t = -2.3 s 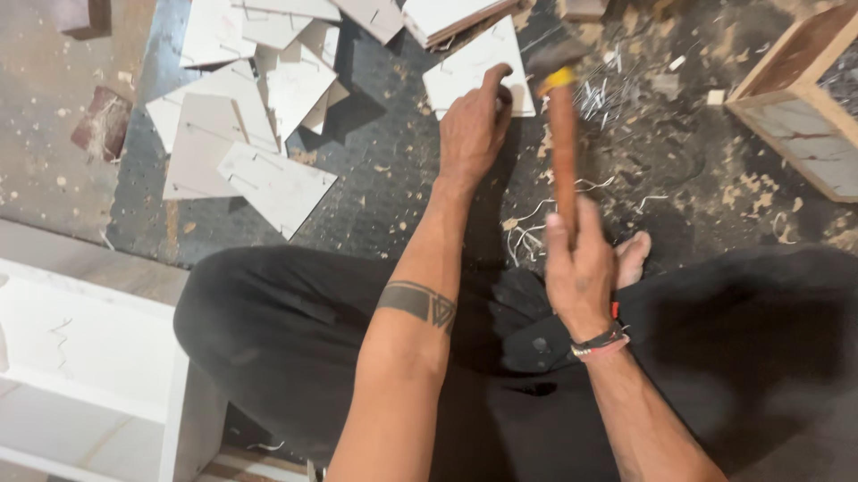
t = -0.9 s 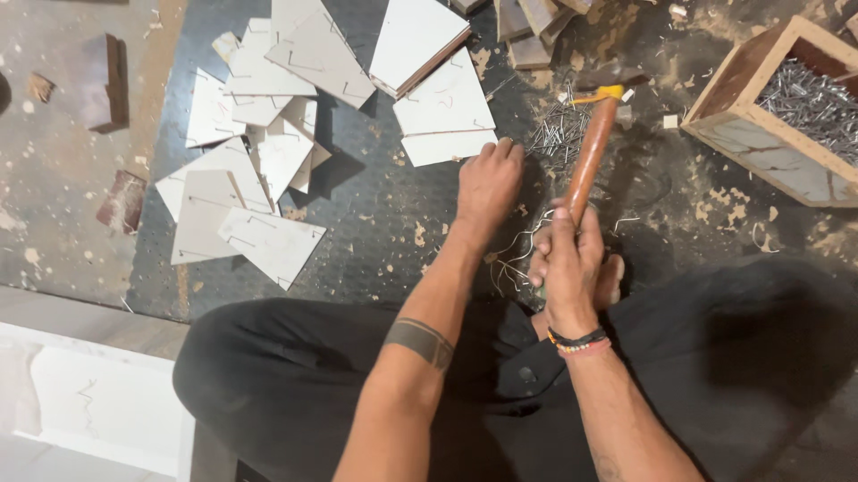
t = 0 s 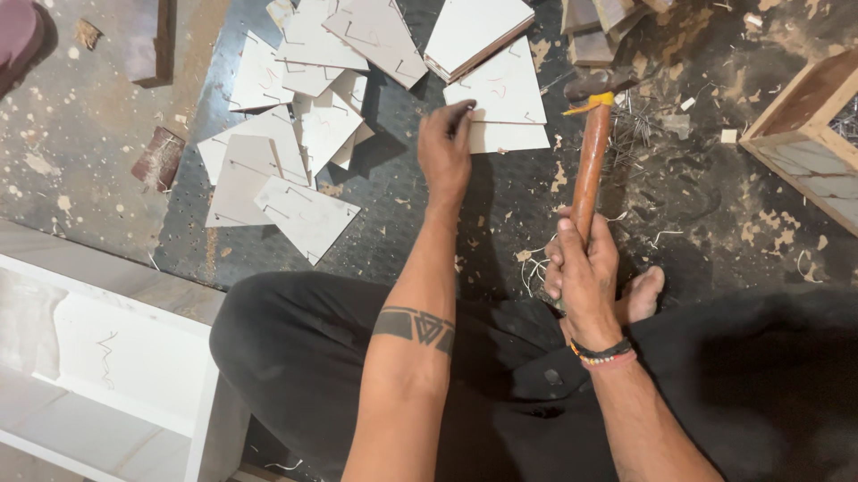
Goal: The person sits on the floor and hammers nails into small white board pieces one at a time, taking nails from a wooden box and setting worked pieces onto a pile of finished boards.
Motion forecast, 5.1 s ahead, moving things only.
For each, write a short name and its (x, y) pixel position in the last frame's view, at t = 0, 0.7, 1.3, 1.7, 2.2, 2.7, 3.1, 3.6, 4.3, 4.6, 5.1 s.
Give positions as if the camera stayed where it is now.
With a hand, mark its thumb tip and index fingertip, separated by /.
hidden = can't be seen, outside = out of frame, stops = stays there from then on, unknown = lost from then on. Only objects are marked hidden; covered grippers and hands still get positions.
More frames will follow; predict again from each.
wooden-handled hammer: (590, 167) (504, 176) (504, 168) (497, 165) (559, 156) (524, 169) (487, 171) (533, 202) stops
white trapezoid board piece: (499, 87) (497, 89) (496, 90) (490, 86) (508, 71) (492, 60) (483, 79) (520, 151) (494, 181) (492, 177) (505, 186)
white trapezoid board piece: (507, 134) (507, 134) (507, 134) (507, 134) hidden hidden hidden (524, 155) (502, 183) (500, 180) (512, 188)
left hand: (468, 115)/(470, 104) (459, 133)/(457, 121) (446, 130)/(444, 120) (441, 134)/(438, 121) (451, 114)/(451, 107) (428, 103)/(435, 104) (434, 113)/(447, 114) (505, 156)/(511, 168) (486, 159)/(499, 142) (482, 155)/(495, 136) (505, 169)/(512, 129)
right hand: (563, 222)/(559, 215) (505, 229)/(517, 211) (495, 238)/(506, 215) (495, 234)/(502, 224) (538, 231)/(532, 219) (507, 239)/(508, 235) (495, 219)/(518, 190) (493, 246)/(582, 86) (449, 277)/(519, 112) (454, 274)/(519, 113) (474, 221)/(526, 121)

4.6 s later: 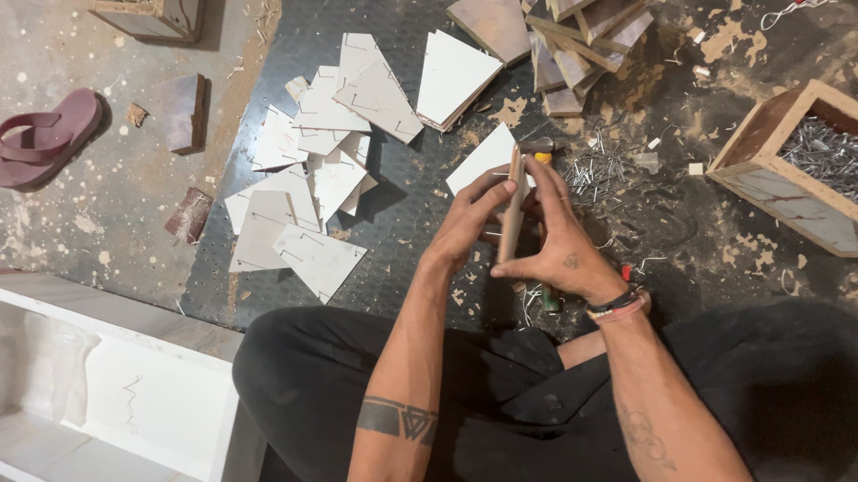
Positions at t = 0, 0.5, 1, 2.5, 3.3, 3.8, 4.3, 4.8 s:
wooden-handled hammer: (544, 221) (544, 221) (544, 221) (578, 183) (636, 163) (589, 179) (571, 161) (558, 169)
white trapezoid board piece: (509, 208) (521, 212) (498, 187) (334, 161) stops
white trapezoid board piece: (515, 210) (526, 215) (543, 197) (483, 170) (489, 163) (493, 168) (486, 168) (485, 175)
left hand: (511, 185)/(516, 172) (530, 193)/(529, 166) (485, 166)/(492, 151) (449, 162)/(446, 131) (553, 180)/(551, 172) (489, 145)/(486, 133) (484, 137)/(481, 128) (489, 142)/(487, 135)
right hand: (498, 272)/(536, 155) (510, 231)/(541, 160) (545, 210)/(575, 151) (561, 223)/(571, 201) (606, 208)/(622, 183) (569, 227)/(570, 216) (547, 214)/(561, 196) (539, 219)/(553, 200)

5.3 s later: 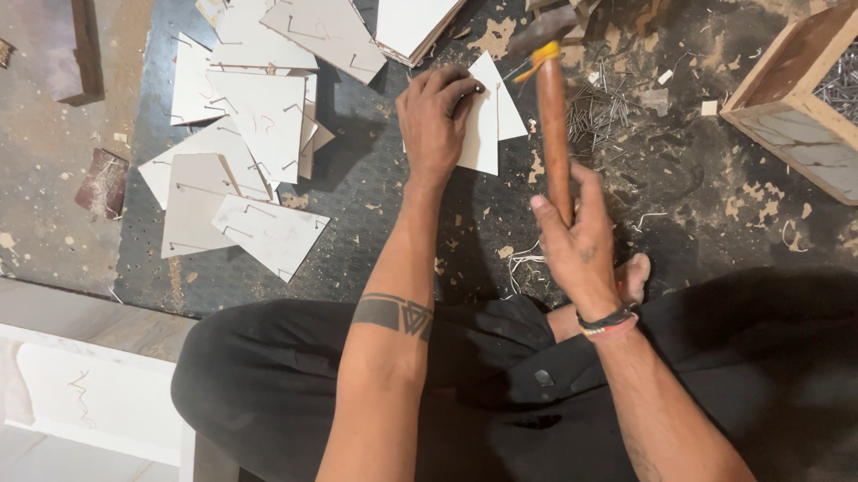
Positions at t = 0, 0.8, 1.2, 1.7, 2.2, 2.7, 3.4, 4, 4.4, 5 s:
wooden-handled hammer: (555, 134) (552, 152) (566, 146) (691, 109) (683, 120) (615, 133) (491, 168) (478, 156) (597, 140) (738, 121)
white trapezoid board piece: (469, 134) (466, 134) (467, 137) (470, 115) (470, 115) (471, 119) (459, 122) (456, 124) (457, 105) (470, 113)
left hand: (475, 95)/(476, 85) (471, 102)/(470, 87) (473, 96)/(472, 86) (570, 137)/(563, 128) (541, 138)/(530, 120) (417, 121)/(408, 108) (418, 124)/(412, 110) (418, 125)/(409, 113) (411, 114)/(401, 100) (593, 181)/(595, 171)
right hand: (537, 204)/(560, 171) (545, 215)/(573, 165) (558, 204)/(571, 165) (650, 183)/(657, 147) (643, 193)/(647, 162) (591, 205)/(598, 166) (505, 225)/(520, 178) (491, 231)/(505, 181) (579, 212)/(589, 166) (685, 194)/(679, 169)

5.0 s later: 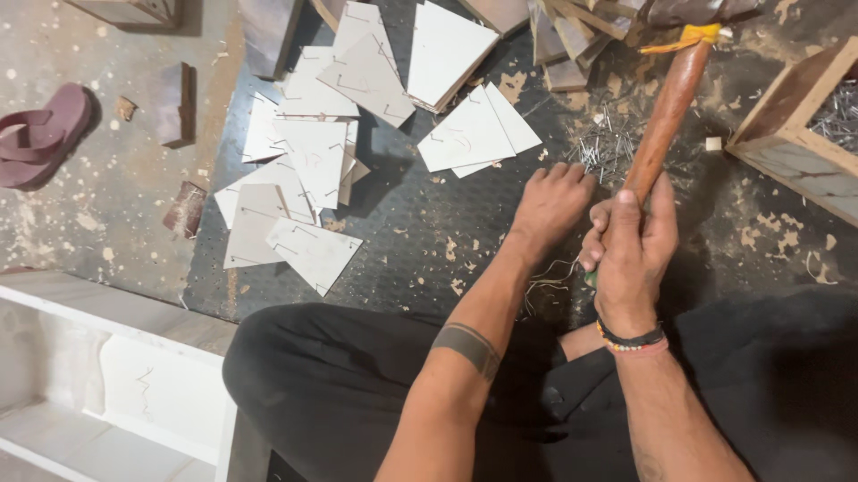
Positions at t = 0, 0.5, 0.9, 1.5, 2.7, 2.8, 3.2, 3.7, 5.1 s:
wooden-handled hammer: (661, 131) (617, 138) (582, 156) (544, 172) (512, 193) (524, 182) (541, 167) (556, 166) (552, 157)
white trapezoid board piece: (468, 135) (468, 135) (458, 132) (455, 133) (455, 125) (454, 119) (473, 121) stops
left hand: (580, 197)/(582, 188) (503, 167)/(495, 148) (474, 156)/(469, 148) (479, 156)/(474, 146) (473, 154)/(469, 141) (471, 148)/(465, 133) (419, 99)/(365, 80) (290, 79)/(246, 77) (549, 193)/(538, 171)
right hand: (624, 192)/(623, 173) (592, 206)/(596, 170) (566, 213)/(563, 191) (537, 228)/(546, 196) (520, 236)/(533, 203) (530, 233)/(538, 205) (539, 214)/(541, 194) (549, 210)/(554, 194) (551, 212)/(540, 195)

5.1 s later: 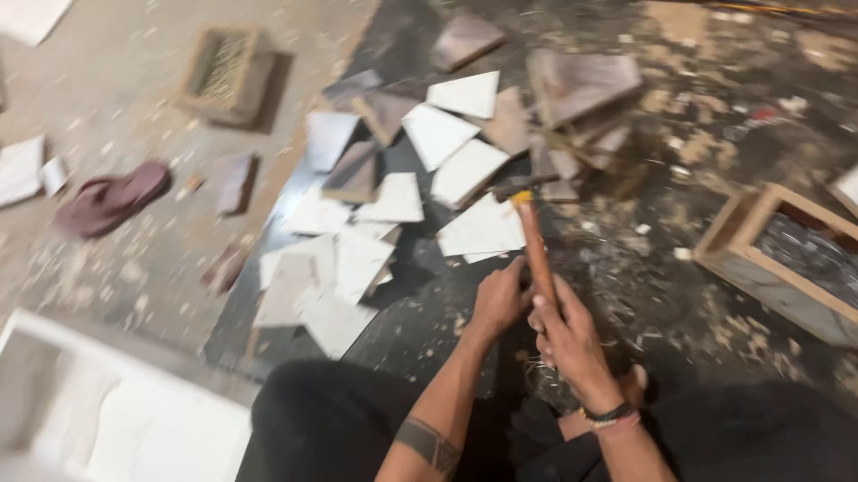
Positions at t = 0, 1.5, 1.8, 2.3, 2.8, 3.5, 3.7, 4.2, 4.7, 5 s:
wooden-handled hammer: (538, 254) (501, 287) (483, 292) (479, 291) (524, 271) (567, 276) (632, 270) (580, 284) (545, 191) (583, 90)
white trapezoid board piece: (480, 229) (475, 226) (476, 225) (480, 227) (484, 206) (373, 211) (367, 210) stops
stack of brown marbled boards: (583, 114) (583, 114) (583, 114) (583, 114) (583, 114) (583, 114) (583, 114) (583, 114) (583, 61) outside
left hand: (536, 287)/(527, 268) (446, 257)/(444, 251) (444, 259)/(442, 252) (443, 260)/(439, 255) (445, 252)/(442, 241) (379, 257)/(357, 229) (392, 255)/(376, 224) (513, 283)/(515, 254) (491, 272)/(488, 242) (492, 259)/(488, 228)
right hand: (536, 299)/(528, 285) (501, 332)/(507, 306) (490, 334)/(504, 303) (493, 337)/(502, 303) (514, 321)/(526, 290) (553, 322)/(563, 292) (602, 317)/(604, 297) (572, 307)/(569, 294) (545, 201)/(540, 201) (577, 103)/(572, 106)

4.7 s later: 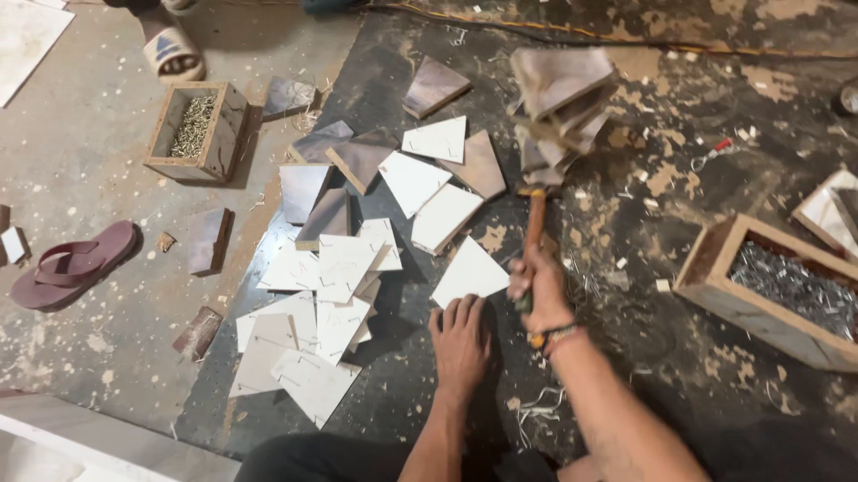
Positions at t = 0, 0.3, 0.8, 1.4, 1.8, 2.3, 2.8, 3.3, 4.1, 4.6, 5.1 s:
wooden-handled hammer: (534, 238) (561, 134) (598, 246) (568, 271) (536, 252) (508, 222) (562, 236) (565, 279) (611, 287) (621, 302) (597, 308)
stack of brown marbled boards: (559, 107) (571, 39) (582, 77) stops
left hand: (486, 328)/(480, 297) (485, 313)/(479, 281) (495, 334)/(490, 300) (498, 357)/(499, 321) (505, 359)/(505, 326) (502, 344)/(499, 312) (498, 344)/(492, 306) (494, 353)/(494, 317) (493, 345)/(497, 318) (557, 315)/(556, 310) (537, 337)/(528, 329)
right hand: (534, 249)/(530, 249) (557, 146)/(552, 149) (599, 258)/(590, 252) (571, 288)/(568, 285) (538, 282)/(543, 250) (517, 252)/(517, 223) (564, 276)/(567, 249) (567, 304)/(560, 291) (612, 304)/(603, 305) (621, 322)/(612, 319) (594, 329)/(586, 324)

